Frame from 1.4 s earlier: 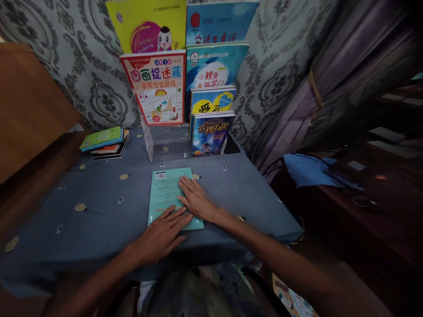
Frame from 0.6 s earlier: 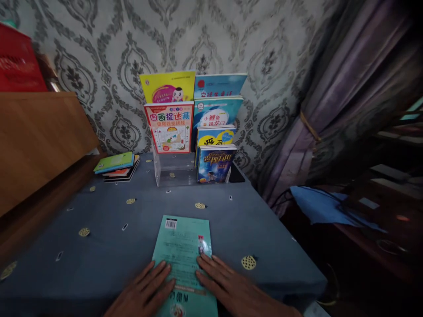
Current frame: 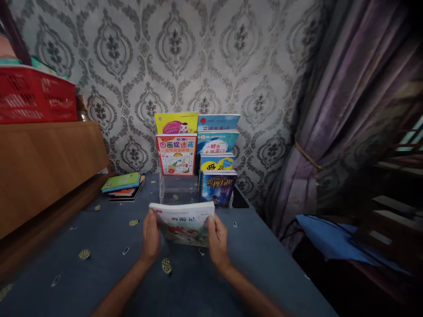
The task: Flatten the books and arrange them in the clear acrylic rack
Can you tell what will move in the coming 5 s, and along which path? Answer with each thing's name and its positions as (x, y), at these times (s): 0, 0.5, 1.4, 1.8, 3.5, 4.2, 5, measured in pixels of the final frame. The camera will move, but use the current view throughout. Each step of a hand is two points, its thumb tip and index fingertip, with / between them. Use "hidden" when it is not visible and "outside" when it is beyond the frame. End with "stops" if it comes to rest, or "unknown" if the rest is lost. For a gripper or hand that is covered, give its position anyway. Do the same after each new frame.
Journey to the West (西游记) book with teal back: (184, 226) (187, 222) (186, 220) (181, 177) (176, 151) (176, 155) (179, 156)
left hand: (153, 208)/(161, 209) (163, 197)/(169, 204) (169, 210)/(173, 205) (165, 174)/(162, 166) (160, 138)/(163, 145) (162, 147)/(159, 143) (162, 150)/(163, 152)
right hand: (208, 216)/(197, 219) (208, 204)/(200, 211) (209, 210)/(208, 218) (200, 176)/(197, 176) (188, 149)/(189, 149) (191, 148)/(186, 137) (185, 167)/(184, 162)

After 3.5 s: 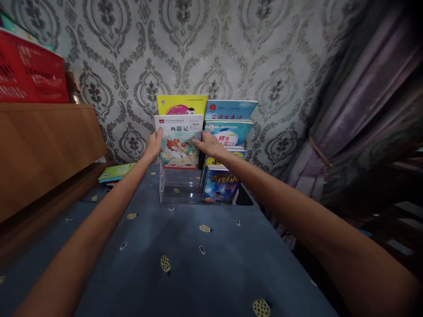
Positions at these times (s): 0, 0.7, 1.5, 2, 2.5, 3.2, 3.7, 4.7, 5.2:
Journey to the West (西游记) book with teal back: (179, 143) (180, 147) (182, 148) (183, 148) (183, 148) (185, 146) (184, 147) (182, 148) (186, 148)
left hand: (162, 126)/(165, 135) (164, 137)/(161, 133) (164, 141)/(165, 143) (164, 141)/(164, 145) (162, 146)/(166, 148) (161, 148)/(163, 143) (146, 182)/(151, 181) (147, 183)/(152, 182) (163, 142)/(163, 140)
right hand: (193, 141)/(194, 141) (197, 139)/(192, 127) (188, 161)/(188, 155) (190, 160)/(191, 154) (188, 163)/(195, 155) (189, 165)/(196, 155) (169, 214)/(171, 212) (168, 132)/(167, 124) unknown

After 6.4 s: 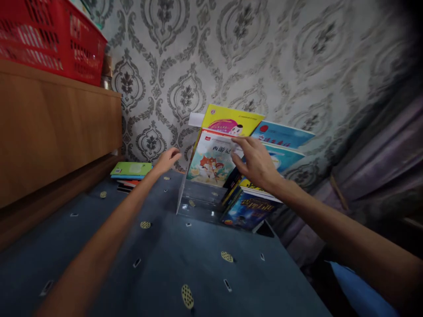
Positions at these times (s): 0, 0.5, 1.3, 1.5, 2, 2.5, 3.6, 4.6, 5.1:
small lime-green book with guitar-playing boy on cover: (132, 168) (131, 169) (134, 178) (135, 192) (135, 217) (161, 245) (191, 277) (193, 278) (200, 275)
left hand: (177, 156)/(178, 154) (146, 180)/(142, 172) (137, 192)/(143, 187) (137, 207)/(142, 203) (140, 235)/(144, 229) (167, 272)/(176, 259) (173, 261)/(178, 245) (206, 262)/(212, 251) outside
right hand: (229, 155)/(226, 143) (202, 260)/(193, 250) (197, 261)/(189, 254) (196, 261)/(189, 256) (195, 262)/(188, 256) (204, 253)/(194, 246) (206, 254)/(202, 257) (216, 240)/(207, 236) (214, 243)/(205, 239)

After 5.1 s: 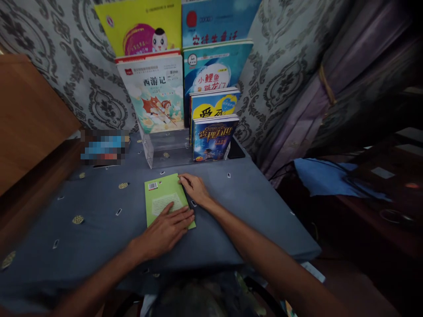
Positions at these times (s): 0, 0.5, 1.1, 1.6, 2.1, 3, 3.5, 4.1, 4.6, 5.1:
small lime-green book with guitar-playing boy on cover: (168, 203) (168, 203) (168, 206) (168, 207) (171, 239) (169, 188) (173, 193) stops
left hand: (185, 228)/(197, 218) (180, 225)/(191, 214) (155, 224)/(164, 208) (161, 252)/(168, 227) (150, 281)/(166, 266) (149, 174)/(146, 165) (156, 184)/(159, 178) stops
right hand: (181, 178)/(175, 178) (180, 179)/(175, 180) (180, 181)/(175, 180) (174, 188)/(169, 181) (183, 218)/(178, 204) (184, 199)/(190, 203) (180, 192)/(178, 192) (167, 180)/(166, 171) (177, 181)/(176, 170) (174, 205)/(173, 187)

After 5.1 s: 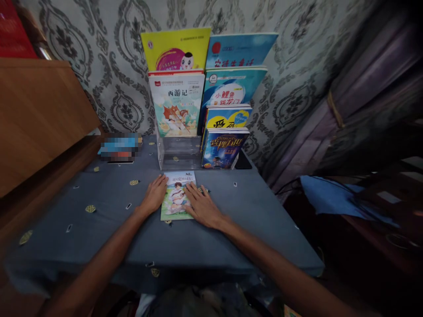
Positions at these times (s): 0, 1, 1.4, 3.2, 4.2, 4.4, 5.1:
small lime-green book with guitar-playing boy on cover: (180, 194) (181, 194) (180, 194) (178, 194) (175, 171) (173, 176) (174, 177)
left hand: (165, 186)/(168, 179) (172, 200)/(178, 190) (178, 191)/(183, 183) unknown
right hand: (181, 206)/(181, 189) (180, 216)/(178, 197) (180, 216)/(179, 197) (186, 209)/(186, 190) (190, 178)/(189, 167) (190, 184)/(186, 177) (190, 186)/(187, 179)

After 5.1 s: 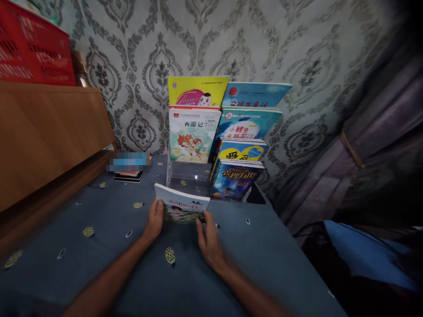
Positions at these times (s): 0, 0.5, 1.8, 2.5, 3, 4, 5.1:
small lime-green book with guitar-playing boy on cover: (182, 207) (183, 207) (184, 208) (187, 174) (184, 157) (189, 156) (188, 161)
left hand: (162, 198)/(168, 198) (164, 201)/(168, 200) (170, 208)/(170, 194) (179, 177)/(175, 165) (170, 150)/(169, 155) (169, 152)/(170, 156) (169, 158)/(170, 159)
right hand: (198, 220)/(195, 210) (199, 220)/(195, 210) (206, 216)/(202, 203) (205, 180)/(202, 169) (201, 165)/(200, 156) (197, 169)/(199, 156) (198, 172)/(198, 160)

